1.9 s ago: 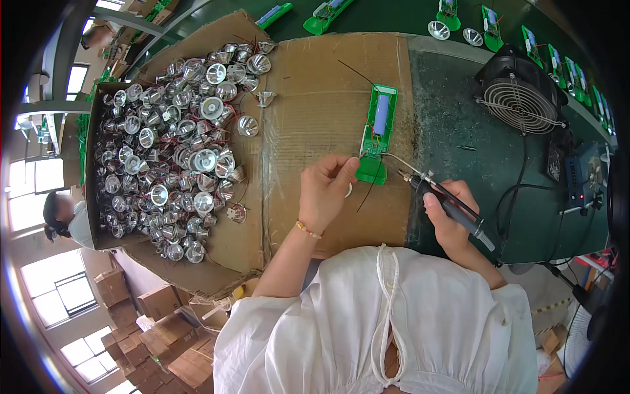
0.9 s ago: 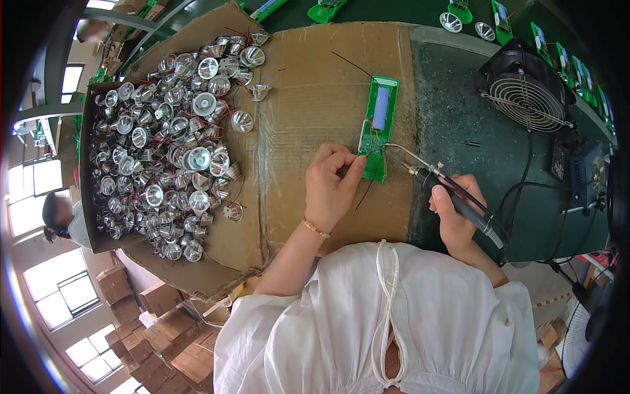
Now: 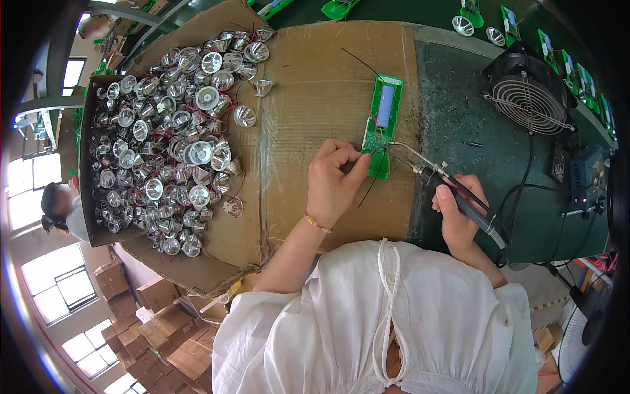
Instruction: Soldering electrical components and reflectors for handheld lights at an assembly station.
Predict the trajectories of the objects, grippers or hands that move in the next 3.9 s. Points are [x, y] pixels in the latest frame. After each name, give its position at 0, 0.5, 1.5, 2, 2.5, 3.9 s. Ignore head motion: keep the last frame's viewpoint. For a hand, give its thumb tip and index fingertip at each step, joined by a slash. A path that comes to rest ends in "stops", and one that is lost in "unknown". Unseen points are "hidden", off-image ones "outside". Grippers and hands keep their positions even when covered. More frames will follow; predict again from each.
silver reflector with wires: hidden [356, 187] [354, 186] [351, 187] [332, 166] [342, 192]
left hand: [365, 156]/[360, 157] [365, 150]/[359, 156] [364, 150]/[356, 157] [340, 184]/[340, 173] [315, 163]/[331, 153] [328, 169]/[341, 171]
right hand: [438, 187]/[446, 183] [428, 178]/[436, 176] [442, 183]/[450, 180] [449, 180]/[454, 177] [452, 177]/[456, 174] [429, 189]/[440, 183]

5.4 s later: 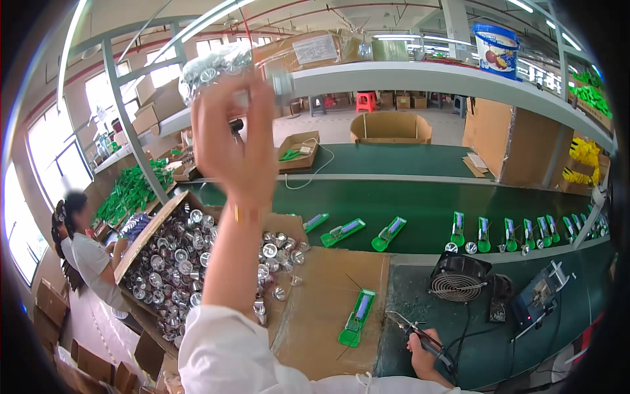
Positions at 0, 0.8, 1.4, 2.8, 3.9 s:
soldering iron with solder feeder: [429, 345] [429, 347] [426, 352] [403, 353] [408, 354]
silver reflector with wires: hidden [258, 330] [255, 334] hidden [331, 343]
silver reflector with wires: [280, 293] [290, 310] [296, 301] stops
left hand: [250, 83]/[242, 77] [300, 319]/[283, 297] [269, 324]/[267, 323] [346, 337]/[343, 336] [347, 338]/[344, 337]
right hand: [411, 334]/[417, 334] [414, 339]/[417, 338] [412, 346]/[416, 344] [385, 350]/[393, 347] [394, 350]/[398, 347]

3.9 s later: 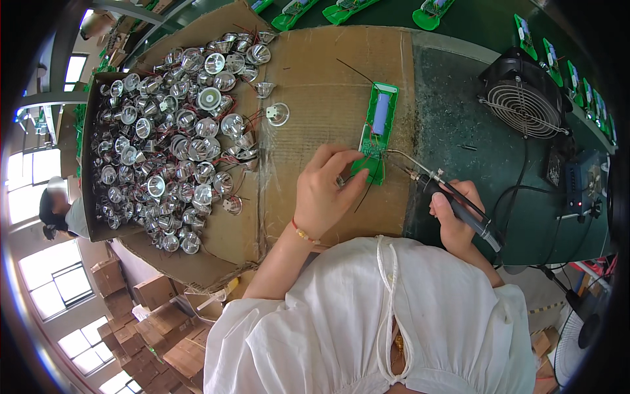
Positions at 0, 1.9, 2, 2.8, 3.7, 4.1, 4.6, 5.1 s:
soldering iron with solder feeder: [456, 206] [473, 201] [474, 201] [479, 198] [475, 199] [462, 196] [454, 201] [455, 204]
green light housing with battery: [376, 133] [405, 71] [411, 53] outside stops
green light housing with battery: [433, 12] [433, 12] [433, 12] [380, 74] [368, 127] stops
silver reflector with wires: [341, 179] [368, 127] [373, 106] [429, 8] stops
left hand: [364, 169]/[361, 165] [372, 102]/[365, 108] [377, 81]/[369, 86] [354, 113]/[347, 116] [256, 137]/[254, 126] [266, 134]/[261, 126] [255, 156]/[258, 157] [354, 160]/[349, 163]
right hand: [435, 195]/[442, 189] [453, 184]/[460, 182] [453, 184]/[459, 182] [459, 180]/[464, 179] [457, 178]/[458, 177] [444, 179]/[449, 178] [431, 186]/[436, 183] [429, 192]/[439, 186]

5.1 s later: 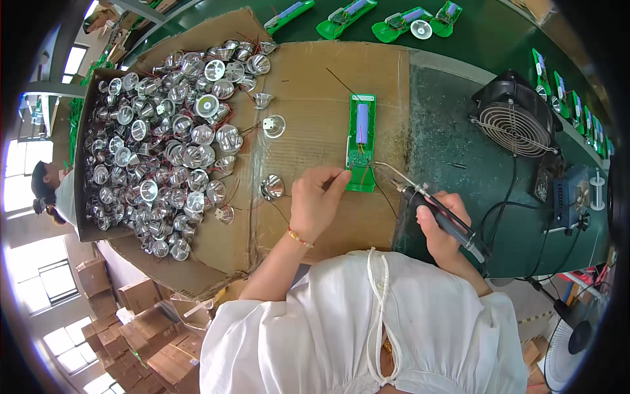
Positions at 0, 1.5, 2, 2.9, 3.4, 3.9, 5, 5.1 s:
soldering iron with solder feeder: [444, 220] [440, 213] [451, 212] [439, 207] [465, 213] [459, 210] [470, 200] [470, 202]
green light housing with battery: [360, 143] [360, 143] [360, 143] [360, 143] [360, 143] [352, 6] [384, 4] [384, 4]
silver reflector with wires: hidden [334, 181] [332, 180] [341, 196] [347, 205] [341, 31] [359, 22] [359, 22]
left hand: [347, 174]/[341, 176] [355, 173]/[348, 176] [355, 176]/[348, 177] [358, 173]/[351, 176] [336, 167]/[334, 164] [335, 12]/[332, 18] [289, 170]/[274, 160] [263, 142]/[249, 136]
right hand: [419, 207]/[429, 202] [418, 201]/[426, 197] [427, 197]/[432, 193] [418, 193]/[425, 191] [448, 193]/[452, 191] [437, 193]/[444, 192] [455, 181]/[457, 181] [454, 181]/[456, 180]

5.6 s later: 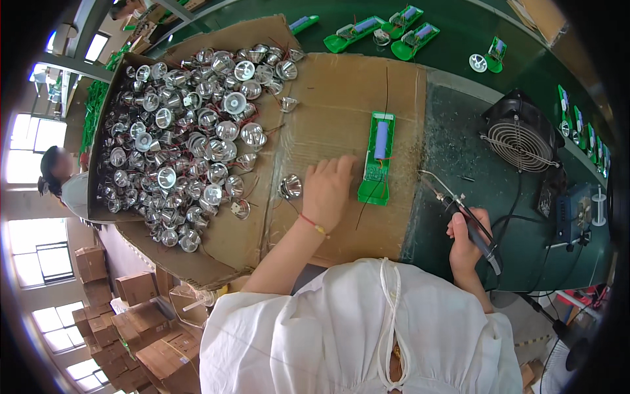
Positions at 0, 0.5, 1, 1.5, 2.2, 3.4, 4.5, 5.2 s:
soldering iron with solder feeder: [472, 232] [454, 235] [445, 229] [452, 230] [446, 221] [460, 226] [472, 213] [475, 226]
green light housing with battery: [415, 40] [415, 40] [415, 40] [415, 40] [415, 40] [415, 40] [388, 166] [389, 166]
left hand: [350, 174]/[352, 163] [365, 190]/[359, 191] [368, 193]/[362, 194] [368, 191]/[362, 194] [369, 191]/[365, 193] [420, 46]/[408, 45] [362, 202]/[351, 201] [301, 199]/[307, 188]
right hand: [457, 213]/[462, 211] [430, 219]/[438, 216] [422, 216]/[431, 213] [432, 214]/[440, 213] [422, 204]/[428, 205] [439, 207]/[448, 207] [459, 196]/[462, 195] [460, 205]/[462, 203]

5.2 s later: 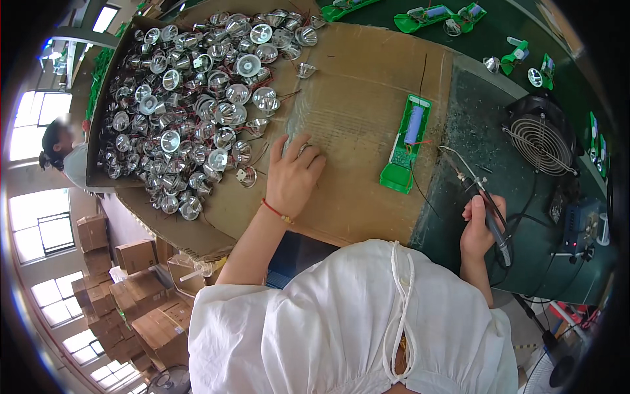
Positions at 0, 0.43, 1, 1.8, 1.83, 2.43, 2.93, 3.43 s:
soldering iron with solder feeder: [490, 219] [489, 227] [467, 219] [479, 224] [480, 224] [475, 226] [468, 227] [481, 223]
left hand: [315, 168]/[322, 157] [331, 164]/[334, 157] [396, 165]/[389, 168] [394, 165]/[386, 168] [395, 164]/[387, 167] [391, 175]/[393, 165] [393, 169]/[388, 168] [394, 166]/[389, 166]
right hand: [478, 195]/[480, 193] [475, 205]/[477, 202] [446, 202]/[454, 199] [460, 203]/[465, 201] [461, 204]/[467, 202] [457, 207]/[464, 205] [449, 208]/[456, 206] [466, 203]/[472, 201]

